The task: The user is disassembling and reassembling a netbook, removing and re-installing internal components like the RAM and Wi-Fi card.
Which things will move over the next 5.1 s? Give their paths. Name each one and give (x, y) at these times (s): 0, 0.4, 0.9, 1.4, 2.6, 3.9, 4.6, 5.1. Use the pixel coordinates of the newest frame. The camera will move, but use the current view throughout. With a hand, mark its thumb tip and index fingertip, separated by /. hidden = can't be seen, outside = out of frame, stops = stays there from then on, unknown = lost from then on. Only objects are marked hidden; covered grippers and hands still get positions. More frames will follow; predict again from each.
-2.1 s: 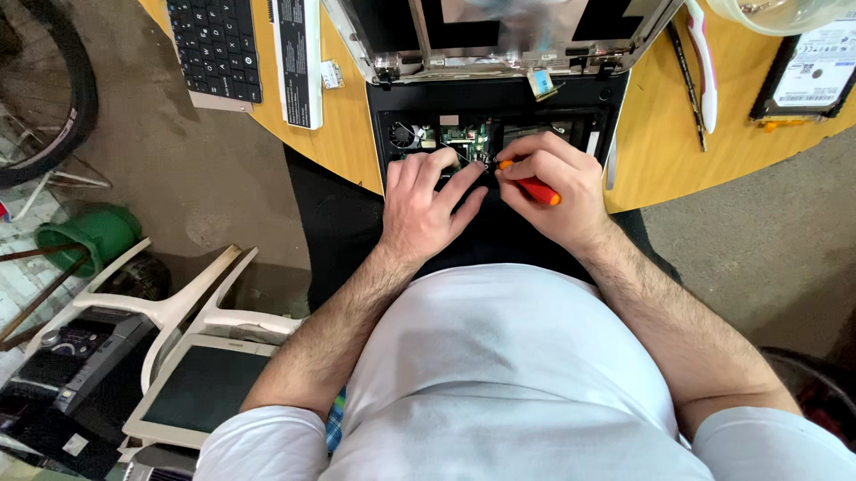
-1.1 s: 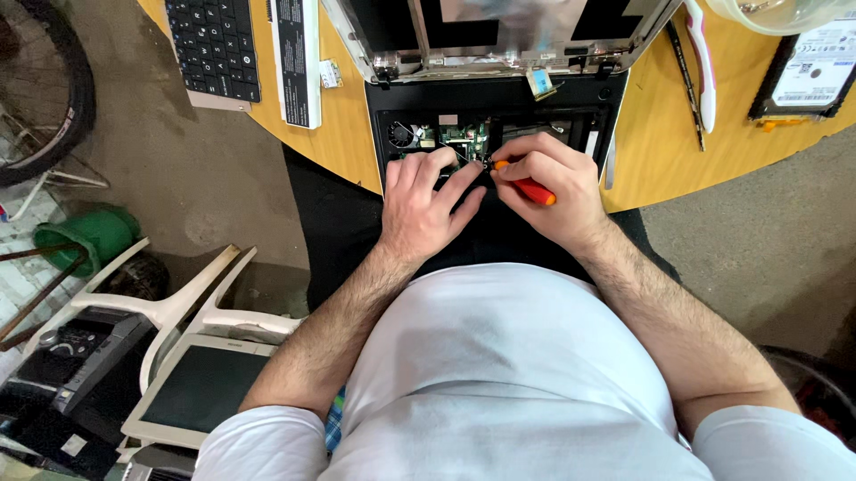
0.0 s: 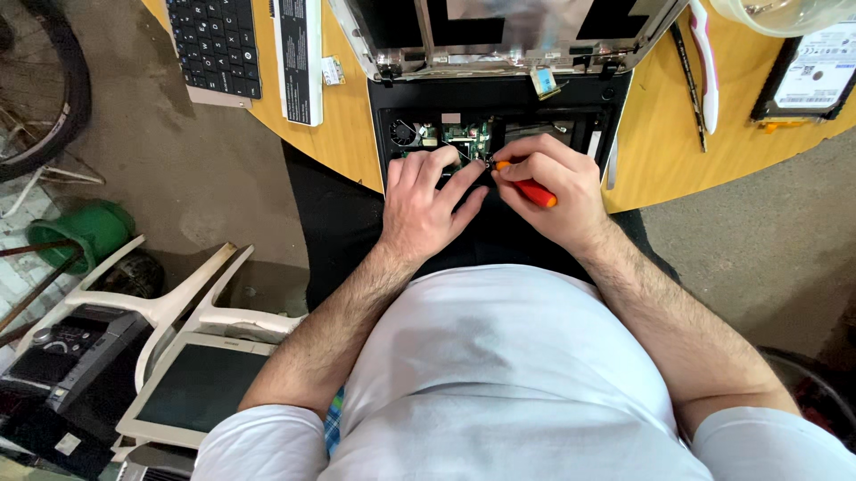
red and orange screwdriver: (527, 187) (534, 188) (532, 190) (531, 188) (532, 189) (637, 139) (631, 143) (631, 143)
left hand: (483, 185)/(482, 163) (483, 186)/(482, 164) (483, 186)/(481, 164) (482, 186)/(479, 165) (482, 185)/(481, 164) (501, 160)/(486, 166) (478, 190)/(490, 175) (461, 200)/(469, 201)
right hand: (496, 171)/(501, 176) (502, 171)/(509, 177) (500, 172)/(507, 179) (499, 170)/(507, 176) (501, 170)/(509, 176) (618, 150)/(652, 113) (615, 152)/(654, 123) (509, 165)/(516, 165)

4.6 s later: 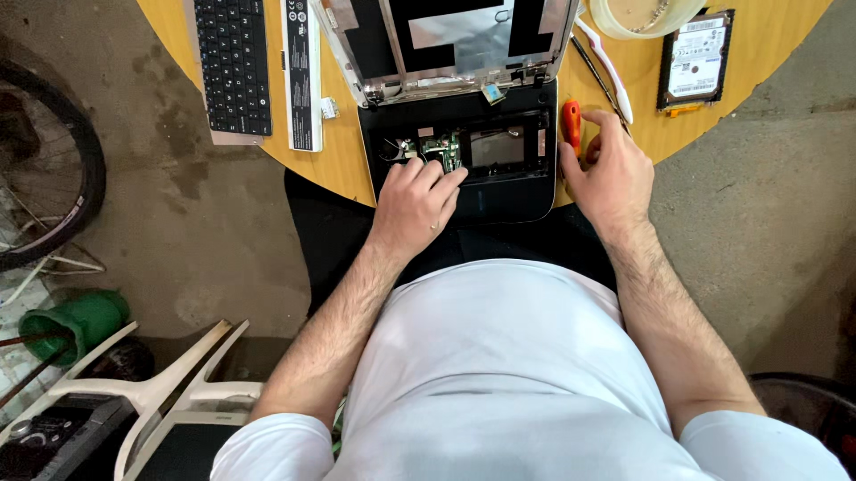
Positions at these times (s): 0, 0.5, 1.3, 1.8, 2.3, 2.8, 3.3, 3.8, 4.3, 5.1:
thin grey antenna wire: hidden hidden (465, 185) hidden hidden hidden (423, 168) (440, 161) (458, 153) (460, 149)
left hand: (455, 187)/(463, 173) (442, 192)/(448, 190) (449, 196)/(450, 190) (450, 178)/(457, 176) (458, 186)/(455, 178) (436, 202)/(444, 199) (441, 202)/(454, 189) (456, 200)/(454, 197) (433, 183)/(427, 166) (452, 178)/(426, 152)
right hand: (562, 149)/(585, 120) (479, 168)/(485, 166) (501, 180)/(488, 177) (464, 210)/(450, 191) (463, 189)/(449, 162) (469, 180)/(462, 169) (469, 198)/(467, 188) (442, 198)/(438, 202) (478, 158)/(478, 156) (484, 161)/(480, 165)

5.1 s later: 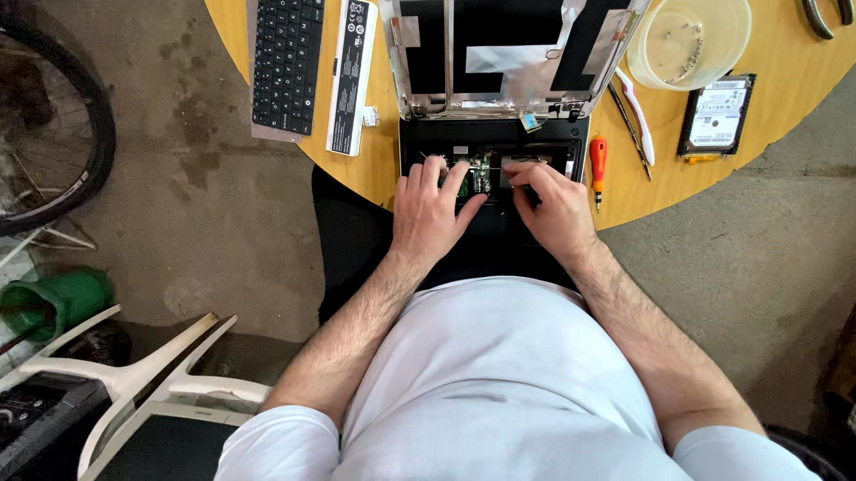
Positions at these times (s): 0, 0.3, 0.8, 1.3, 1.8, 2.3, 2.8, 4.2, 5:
small Wi-Fi card with white label: (370, 116) (370, 116) (370, 116) (370, 116) (383, 132) (481, 199) (489, 197) stops
left hand: (484, 194)/(462, 167) (487, 187)/(463, 170) (404, 151)/(400, 156) (375, 133)/(372, 115) (382, 137)/(381, 123) (483, 205)/(479, 181) (490, 198)/(490, 183) stops
right hand: (515, 182)/(512, 185) (516, 184)/(514, 187) (509, 183)/(505, 179) (515, 176)/(509, 174) (512, 185)/(508, 180) (509, 195)/(510, 184) (503, 199)/(510, 172) (502, 196)/(513, 178) (500, 193)/(511, 180)

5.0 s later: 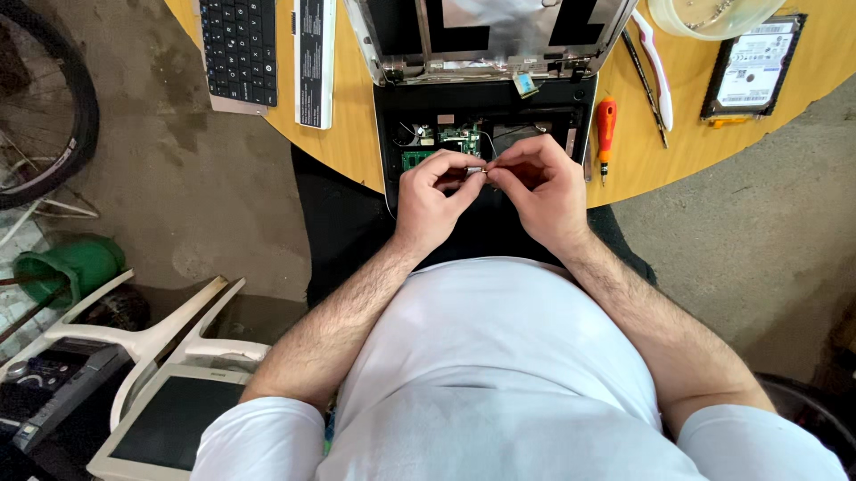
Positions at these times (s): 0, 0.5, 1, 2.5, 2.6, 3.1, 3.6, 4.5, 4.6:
small Wi-Fi card with white label: (476, 170) (470, 171) (469, 165) (460, 161) (464, 162) (472, 168) (466, 169) (456, 165) (457, 167)
thin grey antenna wire: (491, 143) (488, 142) (494, 138) (484, 123) (487, 124) (495, 131) stops
left hand: (483, 173)/(484, 162) (478, 172)/(478, 165) (470, 175)/(468, 149) (459, 166)/(456, 152) (461, 168)/(457, 155) (469, 169)/(465, 154) (461, 168)/(466, 156) (461, 171)/(456, 148) (458, 170)/(459, 152)
right hand: (491, 169)/(504, 154) (485, 174)/(496, 157) (517, 180)/(511, 176) (496, 177)/(491, 163) (491, 183)/(490, 166) (484, 182)/(487, 165) (481, 169)/(478, 168) (475, 173)/(475, 171) (475, 174)/(475, 172)

